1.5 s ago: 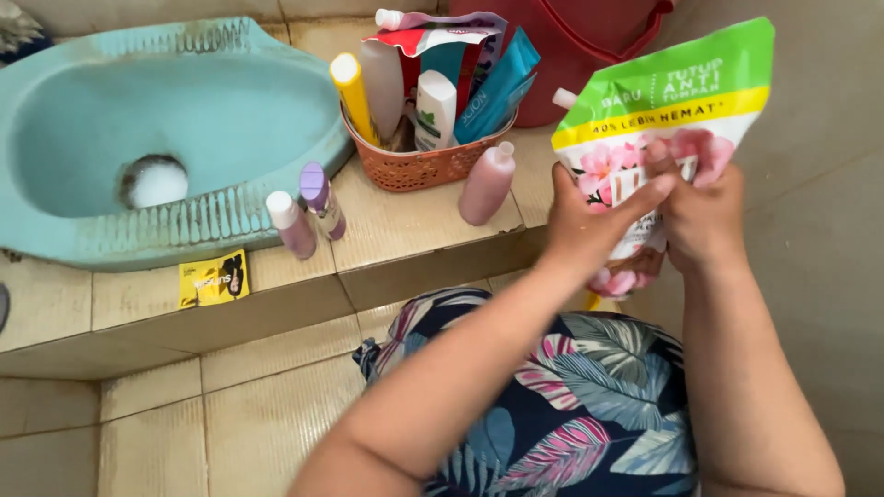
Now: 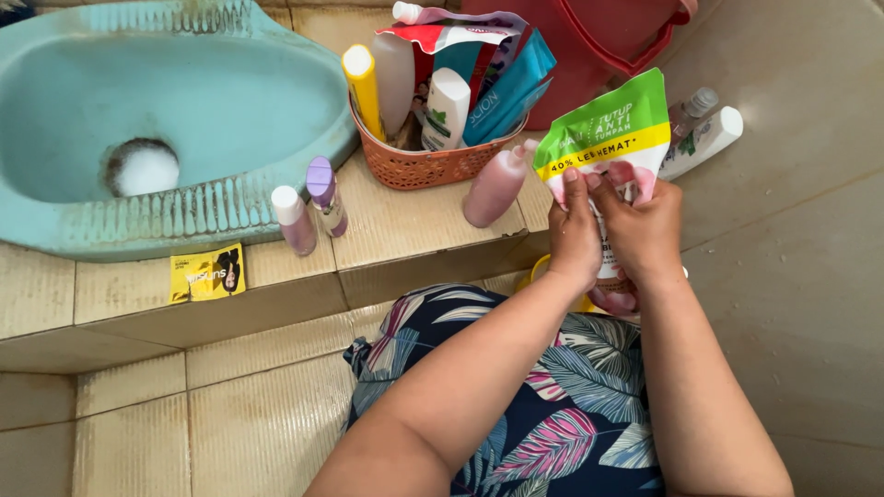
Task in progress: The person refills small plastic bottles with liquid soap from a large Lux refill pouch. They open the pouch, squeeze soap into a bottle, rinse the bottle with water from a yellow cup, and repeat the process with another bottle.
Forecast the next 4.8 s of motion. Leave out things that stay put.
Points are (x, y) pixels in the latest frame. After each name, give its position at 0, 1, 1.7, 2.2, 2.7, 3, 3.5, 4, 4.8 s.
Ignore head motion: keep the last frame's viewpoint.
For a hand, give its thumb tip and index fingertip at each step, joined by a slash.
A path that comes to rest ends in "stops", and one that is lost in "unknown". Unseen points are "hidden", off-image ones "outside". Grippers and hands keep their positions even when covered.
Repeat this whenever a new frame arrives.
green and pink Lux refill pouch: (610, 173) (613, 173) (619, 175) (615, 170) (611, 177) (619, 182) (602, 104) stops
pink plastic soap bottle: (495, 188) (495, 188) (497, 181) (502, 180) (501, 182) (500, 175) (497, 159) (506, 157) (528, 164)
left hand: (584, 168)/(551, 168) (553, 171)/(532, 177) (503, 213)/(472, 153) (515, 201)/(492, 166) (510, 206)/(495, 172) (512, 200)/(498, 163) (507, 186)/(494, 152) (515, 185)/(502, 148) (541, 186)/(518, 155)
right hand: (584, 167)/(595, 183) (590, 170)/(597, 180) (600, 166)/(611, 176) (595, 163)/(606, 173) (591, 170)/(601, 180) (602, 176)/(612, 180) (591, 100)/(596, 103) (601, 129)/(660, 105) (532, 182)/(559, 143)

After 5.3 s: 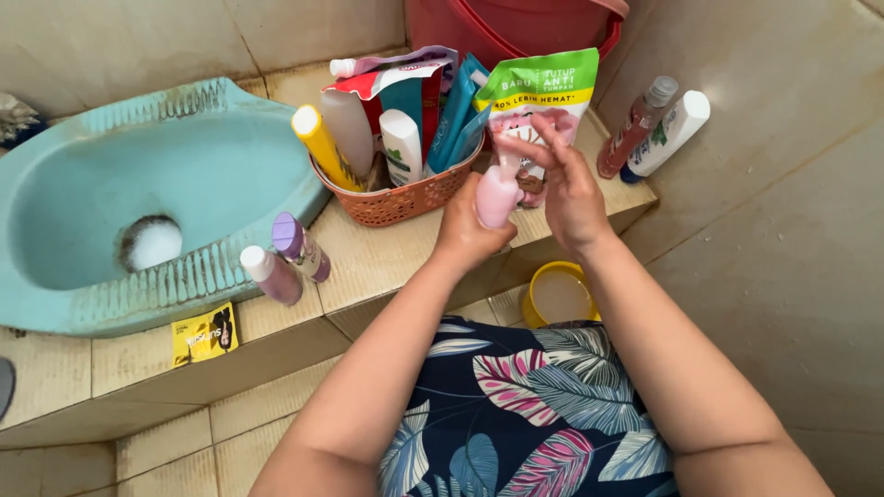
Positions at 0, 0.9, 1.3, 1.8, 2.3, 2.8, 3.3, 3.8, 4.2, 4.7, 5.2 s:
pink plastic soap bottle: (495, 199) (502, 209) (501, 236) (496, 220) (493, 195) (474, 186) (493, 200) (491, 200) (489, 210) (482, 192) (488, 200)
left hand: (512, 229)/(496, 192) (509, 244)/(499, 191) (516, 272)/(519, 229) (518, 251)/(517, 197) (507, 226)/(493, 185) (482, 207)/(460, 179) (502, 228)/(489, 188) (510, 230)/(503, 189) (516, 239)/(512, 195) (498, 219)/(483, 181) (502, 229)/(490, 191)
right hand: (561, 148)/(530, 116) (509, 218)/(513, 174) (513, 236)/(523, 207) (589, 160)/(512, 164) (576, 169)/(554, 114) (561, 165)/(531, 146) (604, 147)/(510, 136) (620, 179)/(546, 149) (573, 169)/(490, 153) (580, 167)/(499, 158) (548, 197)/(504, 161)

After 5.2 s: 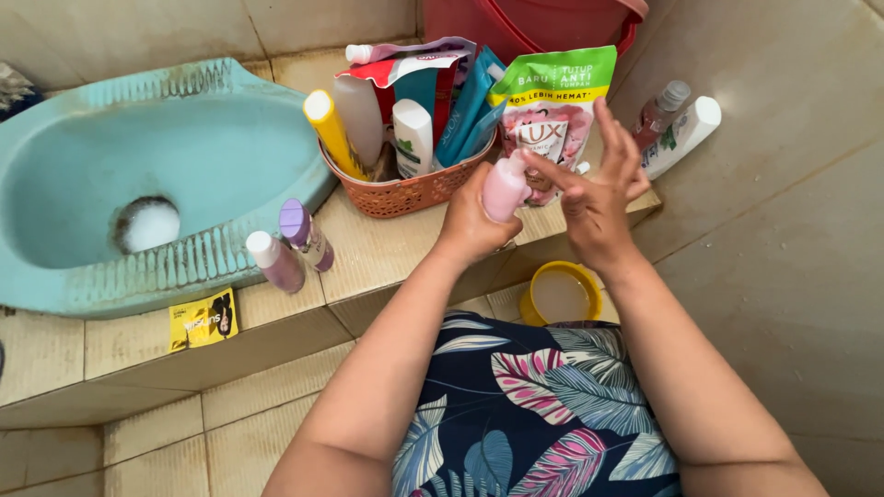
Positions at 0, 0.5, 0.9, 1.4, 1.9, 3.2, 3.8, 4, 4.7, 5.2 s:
pink plastic soap bottle: (503, 193) (511, 204) (511, 216) (507, 211) (497, 197) (473, 198) (436, 226) (428, 230) (430, 230) (426, 237)
white bottle cap: hidden hidden hidden hidden hidden (607, 153) (436, 196) hidden hidden hidden
left hand: (515, 224)/(505, 185) (507, 237)/(507, 188) (522, 251)/(522, 204) (531, 244)/(531, 208) (517, 229)/(508, 189) (482, 221)/(472, 181) (452, 244)/(435, 208) (448, 241)/(423, 203) (450, 241)/(427, 203) (456, 239)/(420, 190)
right hand: (572, 192)/(525, 154) (517, 215)/(526, 172) (519, 220)/(535, 200) (628, 151)/(520, 146) (640, 152)/(527, 155) (593, 156)/(585, 147) (427, 228)/(440, 197) (396, 206)/(420, 198) (411, 190)/(426, 201) (404, 196)/(415, 199)

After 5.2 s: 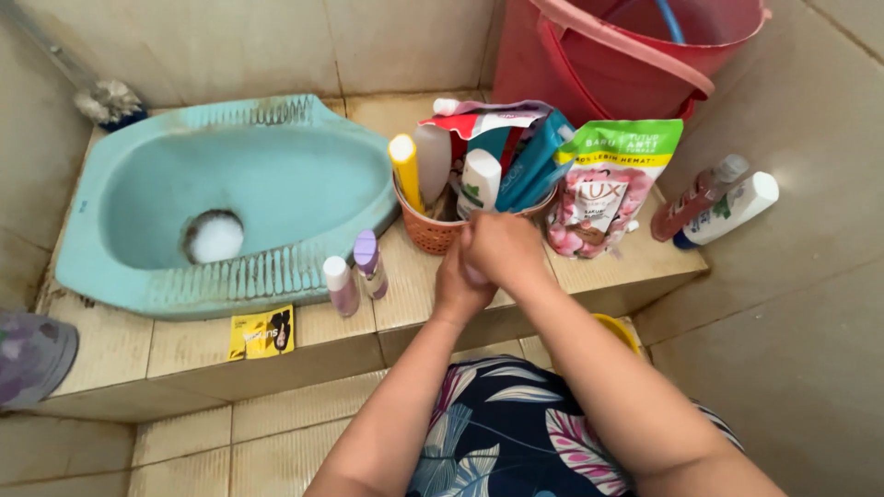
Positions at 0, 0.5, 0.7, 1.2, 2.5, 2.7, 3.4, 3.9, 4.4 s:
pink plastic soap bottle: (474, 269) (472, 274) (472, 277) (485, 265) (465, 275) (463, 276) (308, 335) (298, 302) (295, 309)
white bottle cap: hidden hidden hidden hidden hidden hidden (294, 328) (286, 279) (282, 286)
left hand: (503, 274)/(472, 225) (502, 277)/(474, 229) (500, 277)/(475, 232) (494, 284)/(477, 246) (492, 296)/(465, 260) (484, 300)/(460, 257) (339, 329)/(290, 325) (321, 299)/(277, 290) (320, 301)/(254, 302)
right hand: (464, 229)/(471, 232) (467, 233)/(477, 239) (465, 236)/(478, 242) (472, 229)/(477, 234) (449, 233)/(446, 242) (440, 235)/(447, 240) (354, 293)/(373, 251) (357, 307)/(357, 254) (385, 311)/(390, 254)

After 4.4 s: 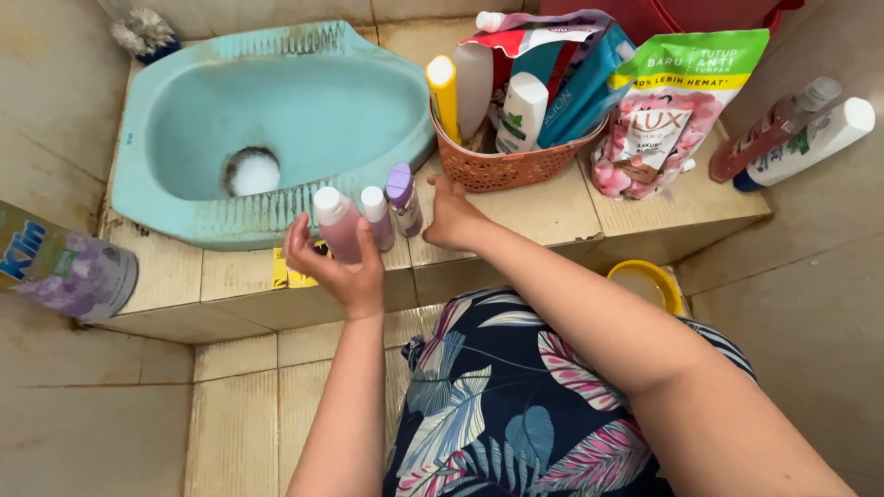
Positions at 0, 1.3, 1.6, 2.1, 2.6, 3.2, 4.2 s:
translucent white bottle with pale yellow cap: (472, 86) (574, 73) (589, 166) (588, 206) (649, 260) (666, 257) (659, 259)
left hand: (366, 220)/(303, 218) (491, 66)/(536, 104) (620, 156)/(615, 121) (627, 202)/(617, 163) (679, 277)/(680, 250) (685, 269)/(687, 247) (669, 270)/(677, 248)
right hand: (426, 237)/(431, 182) (602, 93)/(630, 46) (599, 245)/(629, 199) (677, 244)/(665, 238) (620, 310)/(627, 314) (628, 304)/(627, 306) (622, 308)/(624, 304)

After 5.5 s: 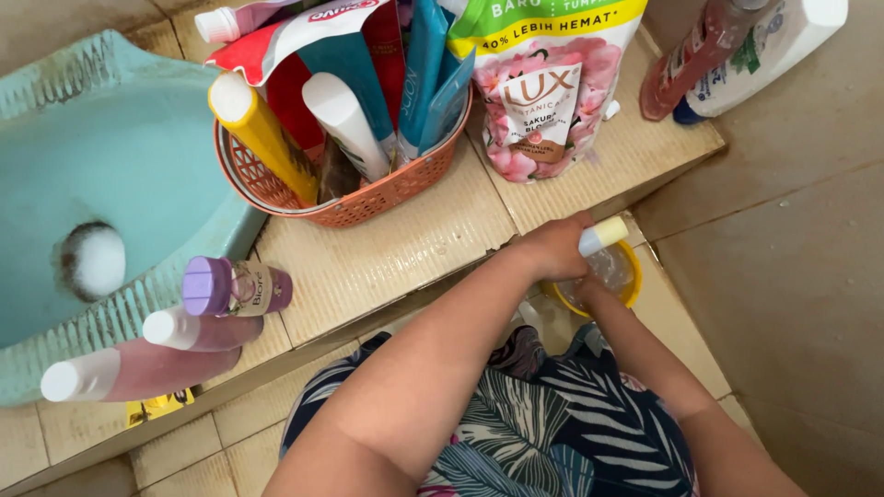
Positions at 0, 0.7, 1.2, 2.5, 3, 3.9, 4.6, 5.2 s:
translucent white bottle with pale yellow cap: (577, 248) (600, 252) (644, 296) (639, 286) stops
left hand: (583, 274)/(591, 234) (648, 234)/(619, 205) (577, 299)/(568, 294) (573, 289)/(569, 292) (579, 294)/(576, 293) (579, 287)/(573, 287) (579, 300)/(574, 295) (638, 286)/(628, 293)
right hand: (561, 280)/(572, 265) (611, 299)/(612, 246) (624, 314)/(627, 294) (614, 299)/(619, 289) (614, 298)/(619, 290) (615, 298)/(617, 292) (616, 296)/(615, 292) (614, 297)/(642, 283)

